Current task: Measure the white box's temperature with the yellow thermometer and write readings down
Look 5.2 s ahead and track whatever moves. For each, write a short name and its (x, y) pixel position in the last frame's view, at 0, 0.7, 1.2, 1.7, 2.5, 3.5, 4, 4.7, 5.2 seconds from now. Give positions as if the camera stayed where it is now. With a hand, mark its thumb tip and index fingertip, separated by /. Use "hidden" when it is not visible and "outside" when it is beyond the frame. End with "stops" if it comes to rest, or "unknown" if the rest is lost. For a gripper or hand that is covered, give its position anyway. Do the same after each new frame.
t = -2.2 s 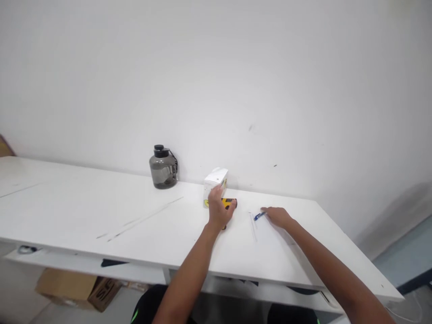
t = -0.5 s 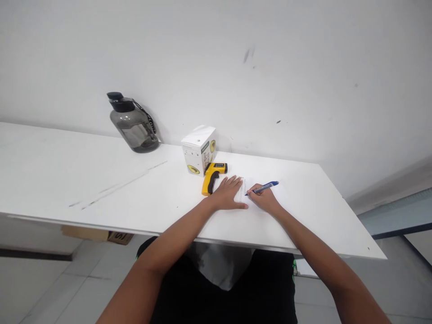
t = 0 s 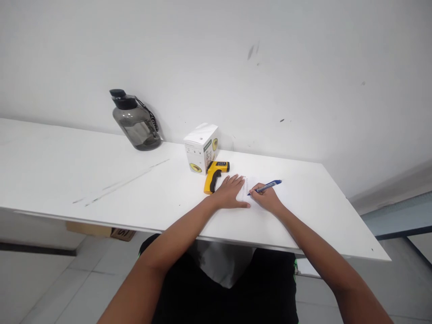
blue ballpoint pen: (265, 187) (265, 186) (265, 187) (265, 187) (267, 186) (268, 188) (260, 176) (259, 179) (258, 180)
right hand: (250, 191)/(251, 193) (250, 191)/(252, 194) (251, 190)/(252, 193) (251, 190)/(252, 193) (252, 189)/(253, 192) (265, 181)/(262, 174) (270, 177)/(271, 170) (268, 180)/(268, 178) (267, 181)/(267, 178)

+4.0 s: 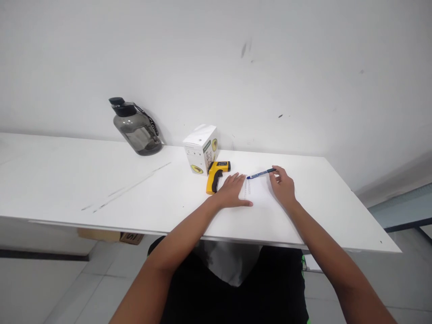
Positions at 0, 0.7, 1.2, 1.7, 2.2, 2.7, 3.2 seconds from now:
white box with avocado print: (202, 149) (202, 149) (202, 149) (202, 149) (200, 147) (201, 146) (189, 136)
left hand: (254, 206)/(246, 176) (254, 205)/(249, 180) (254, 205)/(249, 184) (223, 164)/(215, 153) (211, 159)/(180, 152) (210, 161)/(192, 159) (205, 155)/(178, 150)
right hand: (272, 174)/(272, 167) (270, 177)/(270, 175) stops

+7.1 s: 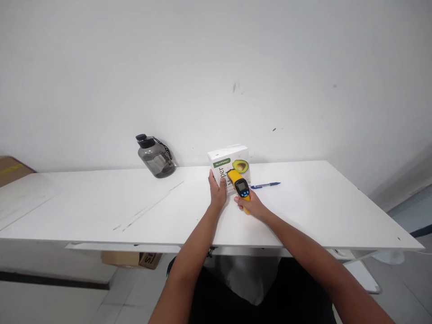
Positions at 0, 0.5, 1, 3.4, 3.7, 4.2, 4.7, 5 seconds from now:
white box with avocado print: (229, 167) hidden hidden (219, 167) (218, 166) (213, 164) stops
yellow infrared thermometer: (240, 186) (241, 186) (245, 180) (243, 181) (242, 183) (240, 184) (233, 186) (229, 185)
right hand: (235, 198)/(236, 192) (234, 197)/(236, 193) (238, 191)/(242, 187) (240, 188)/(247, 178) (242, 189)/(244, 180) (239, 189)/(244, 182) (229, 188)/(238, 178) (221, 186)/(228, 178)

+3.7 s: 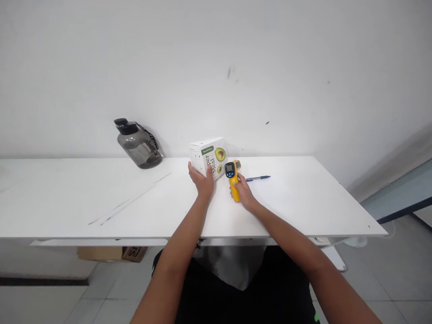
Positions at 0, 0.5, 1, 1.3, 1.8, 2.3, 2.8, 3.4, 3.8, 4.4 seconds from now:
yellow infrared thermometer: (232, 176) (230, 178) (222, 179) (218, 179) stops
blue ballpoint pen: (259, 178) (259, 178) (259, 178) (259, 178) (253, 179) (268, 171) (260, 185) stops
left hand: (210, 167)/(190, 162) (212, 169)/(189, 164) (197, 166)/(191, 163) (197, 166)/(192, 163) (238, 182)/(241, 180) (250, 197)/(249, 187) (249, 197)/(245, 185) unknown
right hand: (233, 182)/(234, 173) (229, 182)/(235, 175) (220, 181)/(229, 171) (211, 179)/(219, 171) (260, 177)/(258, 173) (262, 168)/(262, 167) (245, 186)/(244, 184) (244, 190)/(246, 194) stops

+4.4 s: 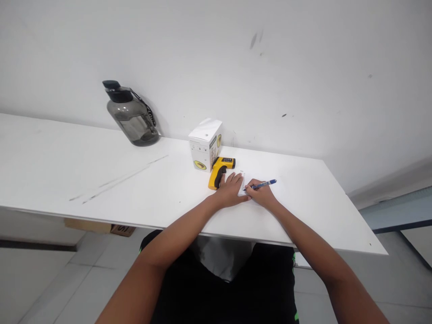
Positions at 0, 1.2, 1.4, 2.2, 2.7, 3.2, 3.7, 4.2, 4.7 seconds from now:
yellow infrared thermometer: (219, 168) (219, 168) (219, 168) (219, 168) (219, 168) (219, 168) (225, 166) (225, 160) (237, 158)
blue ballpoint pen: (261, 185) (261, 184) (261, 185) (261, 184) (264, 179) (265, 178) (266, 184) (266, 182) (259, 170)
right hand: (247, 187)/(248, 191) (248, 186)/(249, 190) (247, 187)/(248, 191) (248, 188)/(249, 192) (250, 183)/(251, 186) (251, 182)/(254, 185) (262, 175)/(260, 169) (271, 179)/(265, 169) (260, 174)/(262, 167)

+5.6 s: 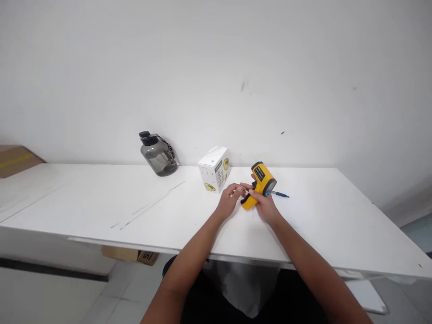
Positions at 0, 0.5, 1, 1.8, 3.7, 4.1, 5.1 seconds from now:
white box with avocado print: (214, 168) (215, 166) (214, 166) (237, 168) (224, 167) (221, 167) (211, 166)
yellow infrared thermometer: (261, 183) (263, 188) (261, 189) (248, 191) hidden (261, 181) (241, 191)
left hand: (242, 188)/(245, 192) (220, 178)/(198, 173) (221, 179)/(207, 175) (227, 178)/(218, 168) (218, 175)/(207, 169) (219, 175)/(203, 170) (220, 179)/(197, 174)
right hand: (250, 189)/(251, 177) (252, 187)/(257, 186) (250, 189)/(254, 189) (239, 201)/(242, 196) unknown

